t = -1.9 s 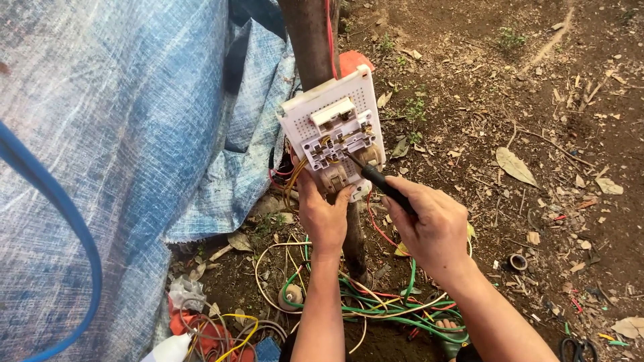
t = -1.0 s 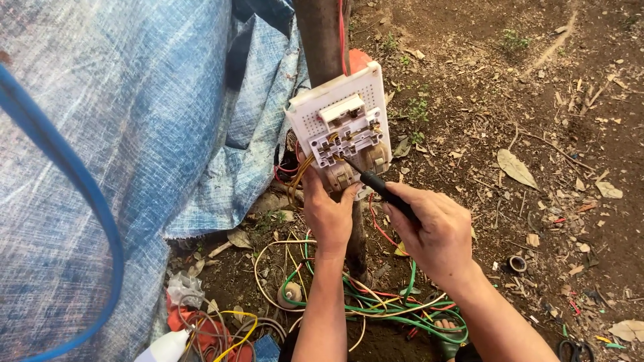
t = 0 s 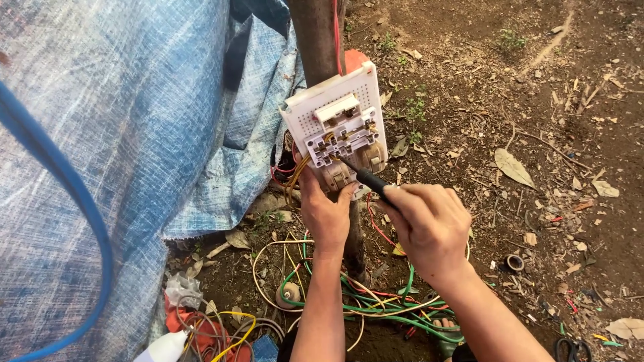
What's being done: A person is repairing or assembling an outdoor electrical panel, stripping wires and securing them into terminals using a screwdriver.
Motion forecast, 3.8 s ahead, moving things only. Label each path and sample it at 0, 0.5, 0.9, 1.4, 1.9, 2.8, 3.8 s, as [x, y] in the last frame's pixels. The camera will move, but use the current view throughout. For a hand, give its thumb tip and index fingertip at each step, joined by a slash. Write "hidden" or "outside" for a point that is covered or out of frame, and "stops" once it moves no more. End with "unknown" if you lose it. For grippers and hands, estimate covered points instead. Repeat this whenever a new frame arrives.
black-handled screwdriver: [376, 185] [373, 188] [372, 190] [380, 186] [423, 192] [435, 232] [443, 201]
left hand: [358, 181]/[305, 161] [359, 182]/[305, 160] [359, 182]/[305, 161] [358, 182]/[303, 159] [350, 180]/[304, 150] [333, 236]/[305, 201] outside
right hand: [386, 198]/[390, 188] [377, 206]/[380, 184] [375, 207]/[384, 186] [387, 197]/[394, 184] [422, 207]/[438, 184] [437, 243]/[444, 224] [449, 210]/[450, 194]

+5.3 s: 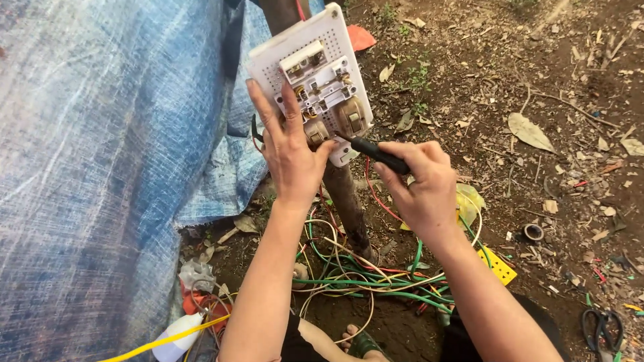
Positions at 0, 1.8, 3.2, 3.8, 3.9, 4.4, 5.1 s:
black-handled screwdriver: [373, 153] [368, 163] [371, 161] [373, 159] [369, 160] [366, 163] [367, 170]
white electrical panel with switches: [313, 85] [317, 87] [317, 87] [317, 87] [314, 85] [328, 85] [333, 83]
left hand: [329, 137]/[285, 81] [403, 361]/[414, 349] outside/[398, 323] [338, 165]/[300, 148] [336, 143]/[290, 127] [346, 135]/[316, 122] [348, 139]/[316, 122]
right hand: [380, 163]/[383, 146] [373, 173]/[377, 160] [375, 171]/[382, 159] [376, 167]/[383, 155] [372, 168]/[380, 156] [372, 173]/[379, 161] [371, 180]/[377, 168]

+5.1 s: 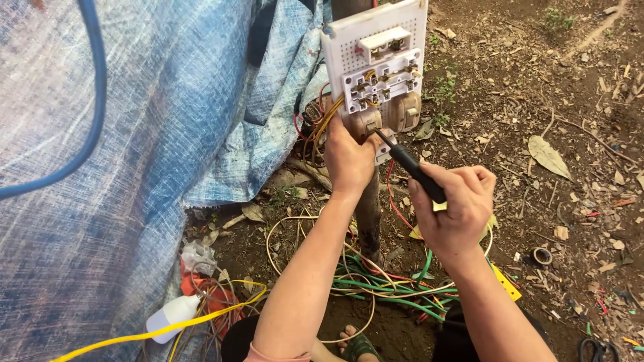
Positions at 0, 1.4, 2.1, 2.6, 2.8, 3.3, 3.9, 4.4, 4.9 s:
white electrical panel with switches: [379, 75] [372, 77] [359, 80] stops
left hand: [386, 134]/[354, 113] [383, 136]/[351, 119] [375, 137]/[337, 116] [370, 135]/[340, 116] [368, 133]/[341, 116] [368, 130]/[338, 115] [369, 131]/[340, 118] [354, 131]/[331, 109] [357, 131]/[337, 115]
right hand: [413, 176]/[421, 165] [411, 168]/[417, 155] [416, 166]/[423, 152] [405, 170]/[412, 156] stops

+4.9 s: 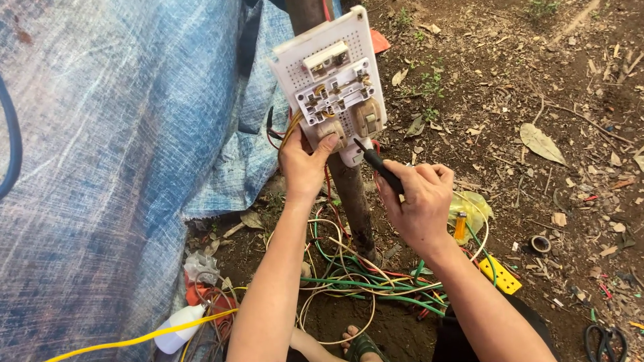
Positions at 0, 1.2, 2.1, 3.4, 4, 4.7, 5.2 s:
black-handled screwdriver: [379, 167] [391, 159] [511, 196] [518, 169] [494, 170] [482, 167] [482, 169]
left hand: [334, 138]/[315, 125] [335, 191]/[305, 160] outside outside/[382, 350] outside/[393, 357] [345, 293]/[344, 288] [294, 279]/[284, 268]
right hand: [382, 173]/[385, 163] [398, 175]/[403, 159] [509, 210]/[523, 192] [515, 177]/[532, 163] [495, 175]/[507, 163] [483, 177]/[494, 163] [483, 178]/[493, 162]

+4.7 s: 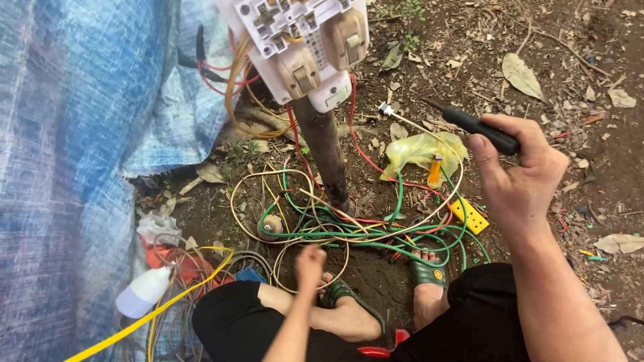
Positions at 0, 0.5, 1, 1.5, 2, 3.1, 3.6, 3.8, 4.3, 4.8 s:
black-handled screwdriver: [473, 126] [472, 127] [473, 122] [474, 117] [491, 119] [514, 193] [527, 155] [521, 157] [483, 143] [473, 137]
round beige bulb holder: [271, 226] [271, 226] [269, 225] [253, 240] [248, 256] stops
left hand: [320, 254]/[319, 248] [267, 242]/[256, 231] [271, 228]/[260, 212] [247, 238]/[242, 232] [294, 233]/[291, 245] [389, 204]/[388, 199] [409, 221]/[410, 216] [398, 219]/[401, 213] [362, 243]/[363, 228] [315, 230]/[314, 217]
right hand: [474, 138]/[488, 121] [472, 139]/[487, 119] [473, 134]/[489, 114] [474, 132]/[490, 110] [491, 130]/[507, 110] [542, 209]/[544, 207] [530, 174]/[538, 155] [516, 177]/[526, 151] [490, 160]/[501, 134] [479, 150]/[489, 127]

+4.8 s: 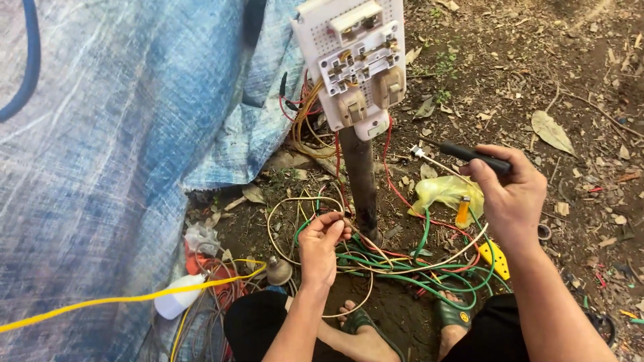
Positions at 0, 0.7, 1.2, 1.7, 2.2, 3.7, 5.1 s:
black-handled screwdriver: [468, 156] [476, 154] [459, 152] [552, 145] [596, 263] [487, 218] [519, 235]
left hand: [342, 226]/[342, 216] [239, 187]/[231, 204] [305, 156]/[294, 151] [350, 181]/[344, 167] [360, 349]/[367, 332] [365, 353]/[366, 350] [371, 350]/[378, 346]
right hand: [472, 166]/[480, 149] [480, 166]/[488, 150] [465, 163]/[473, 148] [559, 146]/[572, 137] [577, 259]/[584, 256] [483, 217]/[483, 216] [513, 232]/[522, 231]

